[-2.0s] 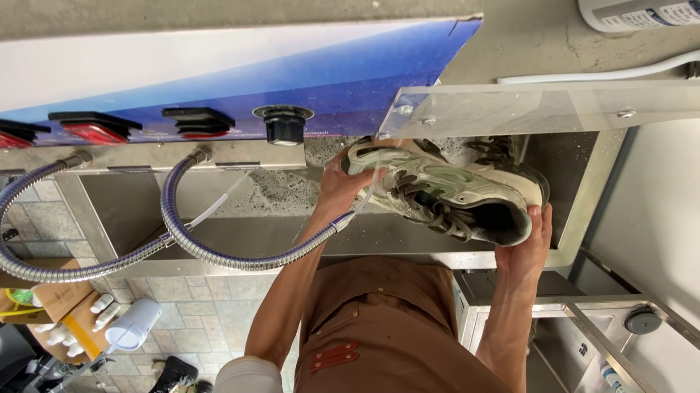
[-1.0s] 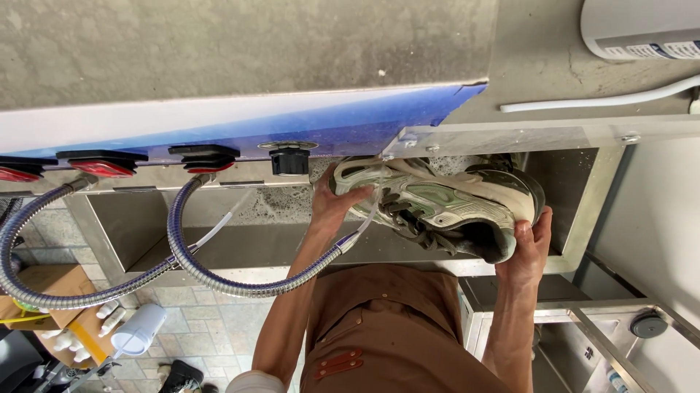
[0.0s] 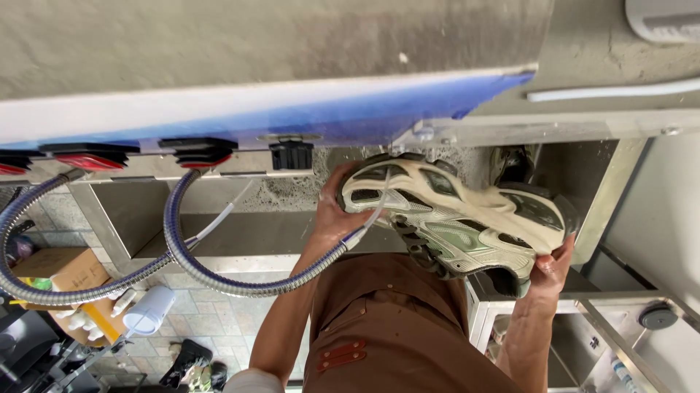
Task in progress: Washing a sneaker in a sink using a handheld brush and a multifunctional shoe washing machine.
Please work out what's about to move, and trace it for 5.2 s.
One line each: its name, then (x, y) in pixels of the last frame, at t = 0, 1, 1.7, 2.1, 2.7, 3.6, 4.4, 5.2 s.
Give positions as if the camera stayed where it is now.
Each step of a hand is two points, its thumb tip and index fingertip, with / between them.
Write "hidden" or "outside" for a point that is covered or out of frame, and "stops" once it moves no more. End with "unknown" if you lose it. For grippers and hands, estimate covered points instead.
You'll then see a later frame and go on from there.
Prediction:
cream and green sneaker: (457, 224) (463, 234) (457, 195) (456, 196) (463, 202) (456, 204) (457, 201) (441, 210)
left hand: (383, 215)/(364, 163) (383, 233)/(363, 176) (377, 187)/(354, 159) (377, 183)/(358, 154) (397, 178)/(375, 147) (376, 178)/(359, 155) (381, 175)/(365, 154) (361, 194)/(343, 161)
right hand: (545, 259)/(555, 212) (547, 263)/(568, 228) (559, 202)/(555, 177) (543, 211)/(542, 190) (537, 234)/(542, 209) (531, 226)/(534, 204) (533, 220)/(540, 197) (519, 236)/(528, 199)

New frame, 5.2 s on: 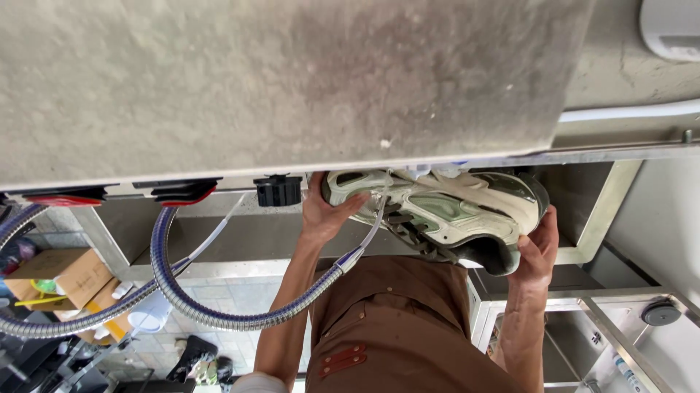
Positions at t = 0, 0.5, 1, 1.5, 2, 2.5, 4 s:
cream and green sneaker: (443, 213) (443, 208) (433, 208) (453, 227) (464, 248) (494, 272) (518, 319)
left hand: (361, 199)/(342, 164) (363, 192)/(339, 162) (351, 192)/(329, 161) (370, 230)/(347, 180) (388, 254)/(366, 196) (415, 281)/(409, 226) (435, 340)/(424, 303)
right hand: (523, 239)/(532, 200) (522, 235)/(533, 199) (515, 229)/(526, 192) (540, 259)/(558, 211) (551, 275)/(573, 229) (575, 299)/(612, 252) (604, 352)/(641, 308)

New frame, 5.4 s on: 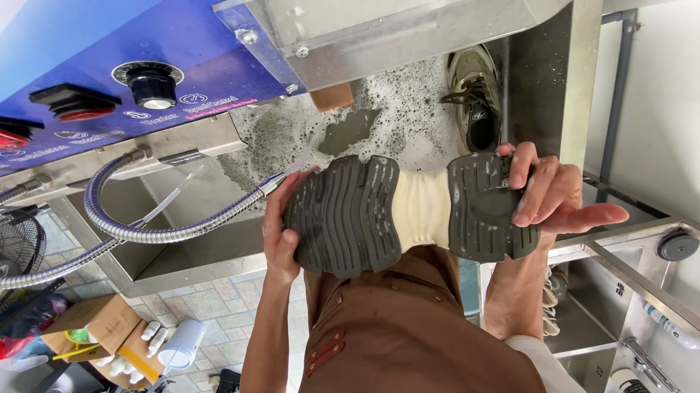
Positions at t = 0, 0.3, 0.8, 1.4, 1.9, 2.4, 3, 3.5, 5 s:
cream and green sneaker: (411, 213) (414, 215) (413, 221) (416, 219) (389, 191) (381, 180) (387, 178) (398, 170) (408, 137)
left hand: (285, 238)/(295, 177) (305, 231)/(297, 185) (312, 237)/(297, 189) (314, 233)/(299, 187) (311, 201)/(316, 179) (299, 202)/(304, 183) (321, 210)/(313, 186) (335, 178)/(311, 149) (373, 159)/(324, 107)
right hand: (637, 214)/(542, 214) (648, 214)/(548, 226) (647, 216)/(560, 224) (630, 207)/(557, 226) (500, 128)/(468, 132) (475, 136)/(461, 129) (476, 147)/(472, 130) (479, 195)/(483, 133) (485, 157)/(479, 132)

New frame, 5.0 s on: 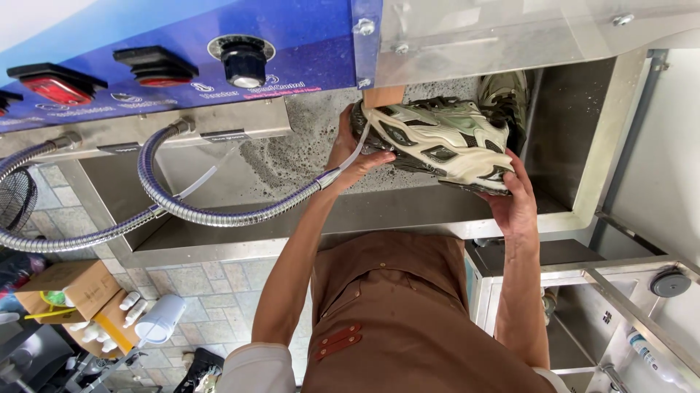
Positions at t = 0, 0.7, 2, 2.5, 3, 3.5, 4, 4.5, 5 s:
cream and green sneaker: (435, 144) (436, 137) (442, 164) (414, 155) (383, 157) (327, 182) (235, 174) (247, 173) (239, 169)
left hand: (398, 162)/(355, 102) (386, 124)/(362, 93) (393, 201)/(356, 115) (353, 190)/(325, 118) (301, 174)/(297, 141) (235, 150)/(262, 131) (172, 129)/(213, 114) (214, 114)/(237, 105) (215, 105)/(234, 99)
right hand: (509, 175)/(502, 149) (512, 165)/(504, 138) (502, 215)/(517, 159) (486, 202)/(498, 150) (444, 205)/(465, 136) (373, 228)/(372, 195) (232, 241)/(261, 203) (182, 218)/(225, 180) (209, 187)/(235, 178)

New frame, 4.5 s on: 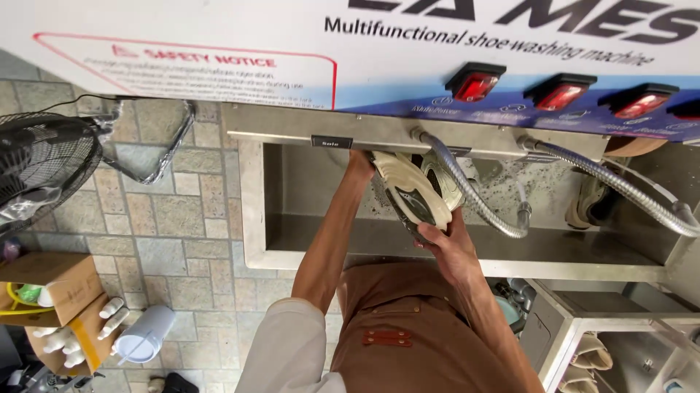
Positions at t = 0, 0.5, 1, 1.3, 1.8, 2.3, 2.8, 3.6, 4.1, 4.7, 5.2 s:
cream and green sneaker: (416, 191) (413, 186) (392, 181) (392, 177) (406, 185) (420, 203) (437, 219) (440, 200) (401, 189) (398, 190) (406, 178)
left hand: (358, 128)/(373, 124) (379, 121)/(391, 119) (352, 134)/(367, 132) (333, 148)/(350, 145) (340, 165)/(357, 161) (393, 150)/(410, 147) (392, 157)/(408, 154) (378, 136)/(401, 132) (383, 136)/(396, 134) (376, 152)/(380, 151) (398, 187)/(394, 176)
right hand: (424, 226)/(437, 196) (432, 200)/(428, 194) (417, 165)/(414, 163) (418, 158)/(413, 157) (419, 190)/(435, 173) (431, 251)/(455, 206) (459, 295)/(468, 227) (454, 223)/(465, 192) (420, 175)/(434, 187) (435, 173)/(438, 192) (440, 170)/(434, 162)

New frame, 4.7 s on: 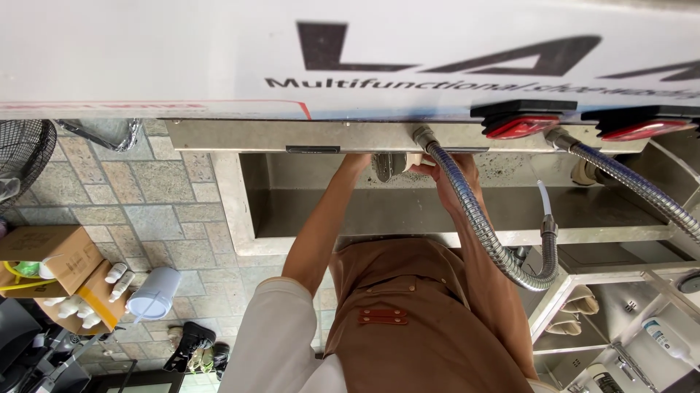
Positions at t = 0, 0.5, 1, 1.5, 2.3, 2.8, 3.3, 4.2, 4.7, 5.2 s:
cream and green sneaker: (394, 165) (403, 158) (411, 172) (423, 183) (423, 191) (422, 193) (423, 184) (426, 213) (435, 207) (425, 180)
left hand: (368, 118)/(373, 116) (393, 162)/(389, 149) (411, 174)/(400, 142) (419, 174)/(394, 132) (417, 153)/(392, 131) (407, 145)/(410, 141) (388, 120)/(402, 119) (402, 188)/(408, 169) (421, 216)/(405, 171) (415, 167)/(413, 149)
right hand: (436, 152)/(439, 173) (442, 162)/(435, 146) (423, 159)/(434, 154) (436, 153)/(441, 150) (438, 136)/(437, 136) (442, 143)/(447, 141) (459, 185)/(471, 145) (452, 284)/(475, 201) (449, 278)/(489, 208) (452, 172)/(466, 157)

